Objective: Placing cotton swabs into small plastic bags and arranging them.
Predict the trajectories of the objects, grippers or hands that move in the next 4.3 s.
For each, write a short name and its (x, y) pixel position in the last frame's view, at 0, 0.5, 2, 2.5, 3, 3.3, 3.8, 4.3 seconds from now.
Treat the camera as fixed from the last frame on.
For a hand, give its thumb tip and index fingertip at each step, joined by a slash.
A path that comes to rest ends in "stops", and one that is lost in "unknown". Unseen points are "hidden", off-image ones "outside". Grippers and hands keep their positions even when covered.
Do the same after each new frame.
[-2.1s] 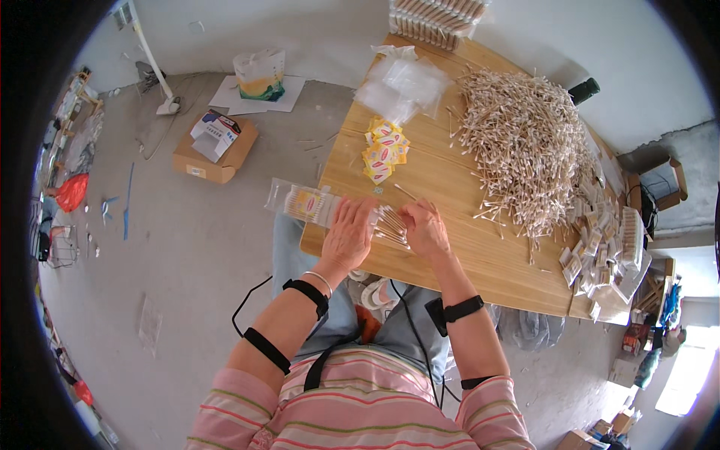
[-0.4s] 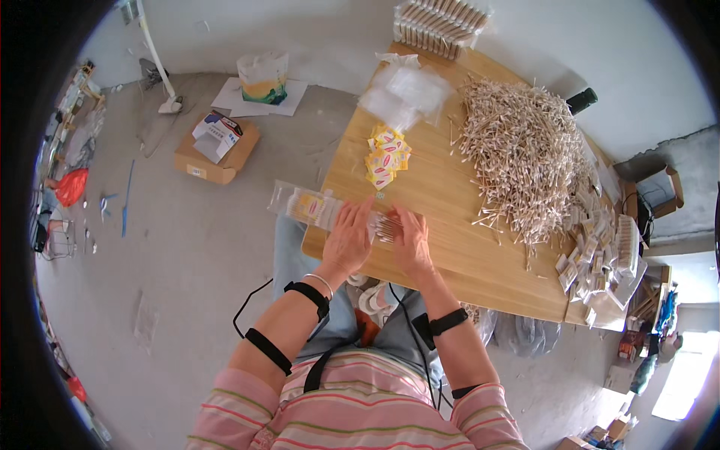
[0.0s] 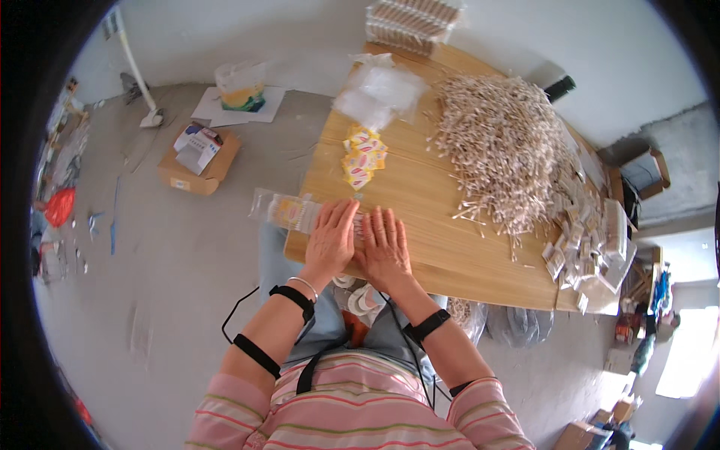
bunch of cotton swabs: (361, 231) (375, 236) stops
single cotton swab: hidden hidden (413, 265) (412, 258) (385, 230) hidden hidden hidden
left hand: (351, 226)/(354, 202) (373, 253)/(366, 214) (375, 252)/(367, 215) (364, 233)/(364, 215) (371, 243)/(361, 210) (376, 254)/(366, 212) (377, 255)/(364, 212) (371, 254)/(364, 217)
right hand: (356, 251)/(368, 216) (464, 229)/(468, 221) (404, 219)/(402, 209) (418, 267)/(423, 267) (392, 235)/(393, 232) (389, 232)/(392, 229) (447, 276)/(451, 275) (447, 270)/(448, 266)

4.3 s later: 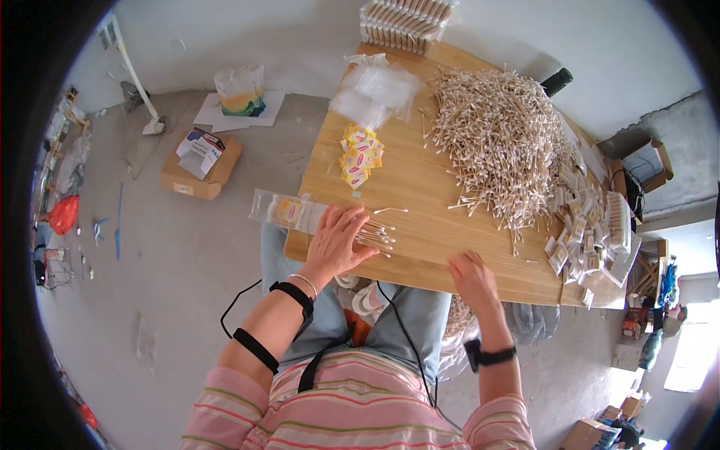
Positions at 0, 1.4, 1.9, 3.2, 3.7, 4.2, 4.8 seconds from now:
left hand: (374, 252)/(366, 215) (354, 220)/(355, 198) (336, 209)/(344, 192) (349, 214)/(358, 195) (342, 211)/(351, 192) (344, 209)/(353, 191) (330, 206)/(343, 190)
right hand: (451, 267)/(451, 263) (403, 216)/(410, 200) (351, 253)/(368, 215) (391, 219)/(403, 197) (408, 220)/(412, 198) (387, 221)/(386, 202) (389, 226)/(397, 209)

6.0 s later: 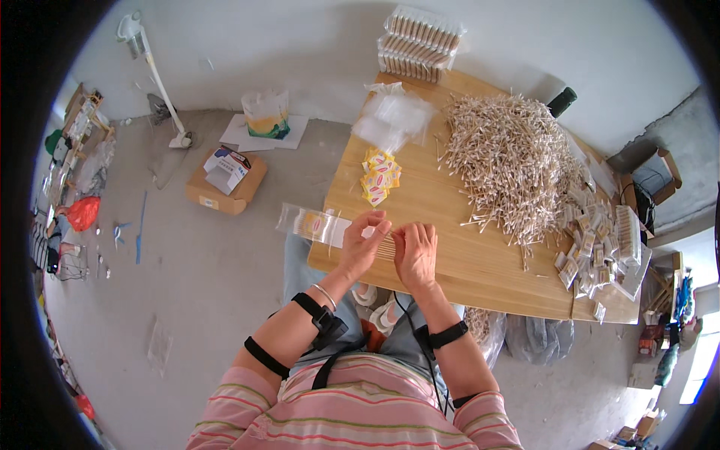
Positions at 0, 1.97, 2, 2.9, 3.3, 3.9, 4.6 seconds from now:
left hand: (385, 223)/(383, 225) (357, 227)/(363, 212) (357, 227)/(363, 212) unknown
right hand: (397, 235)/(401, 234) (382, 263)/(396, 237) (382, 262)/(396, 237) (383, 263)/(388, 251) (382, 255)/(399, 232) (405, 239)/(406, 224) (410, 232)/(418, 223)

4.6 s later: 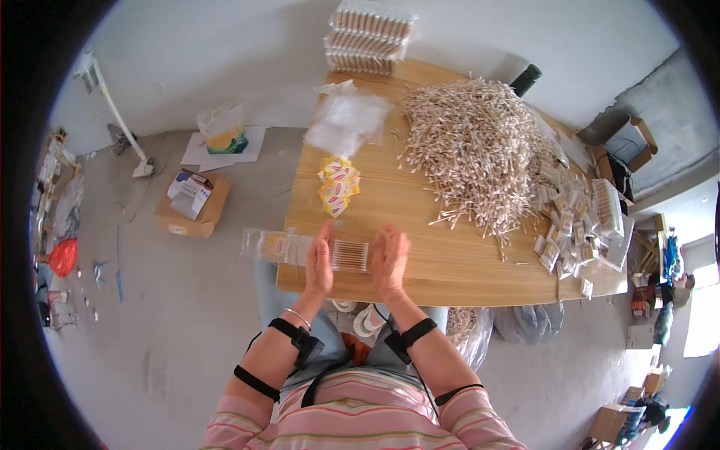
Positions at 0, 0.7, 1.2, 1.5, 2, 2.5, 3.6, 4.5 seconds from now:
single cotton swab: hidden (442, 226) (414, 235) (405, 235) hidden hidden hidden hidden
left hand: (319, 240)/(331, 223) (321, 236)/(332, 221) (323, 231)/(333, 219) (321, 232)/(330, 220) (321, 235)/(328, 220) (325, 235)/(331, 219) (322, 232)/(334, 218) (351, 299)/(343, 267)
right hand: (380, 238)/(387, 228) (441, 237)/(444, 238) (411, 241)/(409, 238) (405, 239)/(404, 239) (367, 239)/(364, 234) (371, 241)/(376, 222) (337, 278)/(359, 241) (346, 273)/(358, 238)

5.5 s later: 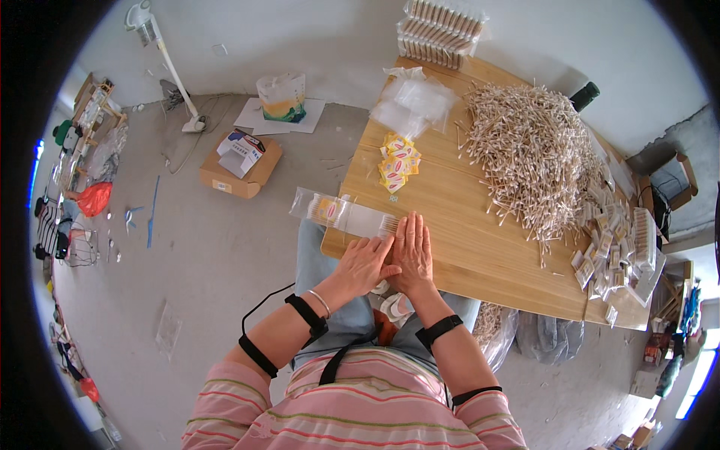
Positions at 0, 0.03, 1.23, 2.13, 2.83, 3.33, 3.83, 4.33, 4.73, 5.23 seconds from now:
bunch of cotton swabs: (394, 228) (394, 228) (399, 230) (395, 235) (373, 224) (369, 224) (368, 224) (368, 223) (363, 224) (342, 219)
left hand: (400, 270)/(390, 233) (400, 270)/(390, 234) (385, 248)/(390, 223) (386, 240)/(386, 220) (356, 204)/(366, 191) (355, 204)/(364, 191) unknown
right hand: (386, 253)/(405, 219) (386, 253)/(405, 219) (384, 248)/(404, 219) (376, 258)/(403, 225) (360, 241)/(384, 215) (359, 242)/(382, 215) (357, 244)/(380, 216) (353, 244)/(377, 216) (345, 246)/(374, 215) (326, 241)/(356, 211)

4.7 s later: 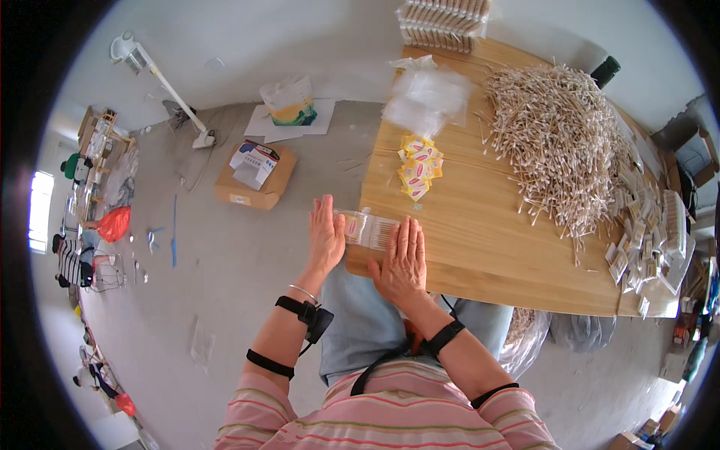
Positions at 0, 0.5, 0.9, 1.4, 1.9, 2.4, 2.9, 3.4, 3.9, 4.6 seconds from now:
bunch of cotton swabs: (388, 235) (364, 230) (362, 229) (347, 226) (351, 228) (340, 225) stops
handful of loose cotton swabs: hidden hidden hidden hidden hidden (568, 227) (526, 214) (479, 199) (503, 201) (479, 210)
left hand: (339, 215)/(328, 195) (343, 214)/(342, 201) (326, 208)/(344, 198) (325, 210)/(346, 195) (340, 210)/(351, 197) (429, 249)/(433, 231) (442, 249)/(447, 231) (443, 250)/(445, 230) (446, 249)/(447, 229) (437, 241)/(443, 223)
right hand: (371, 259)/(398, 224) (351, 255)/(380, 220) (377, 228)/(399, 199) (356, 224)/(375, 197) (354, 226)/(371, 196) (558, 228)/(584, 229) (520, 225)/(526, 214) (469, 230)/(476, 209) (510, 210)/(519, 197) (497, 232)/(498, 224)

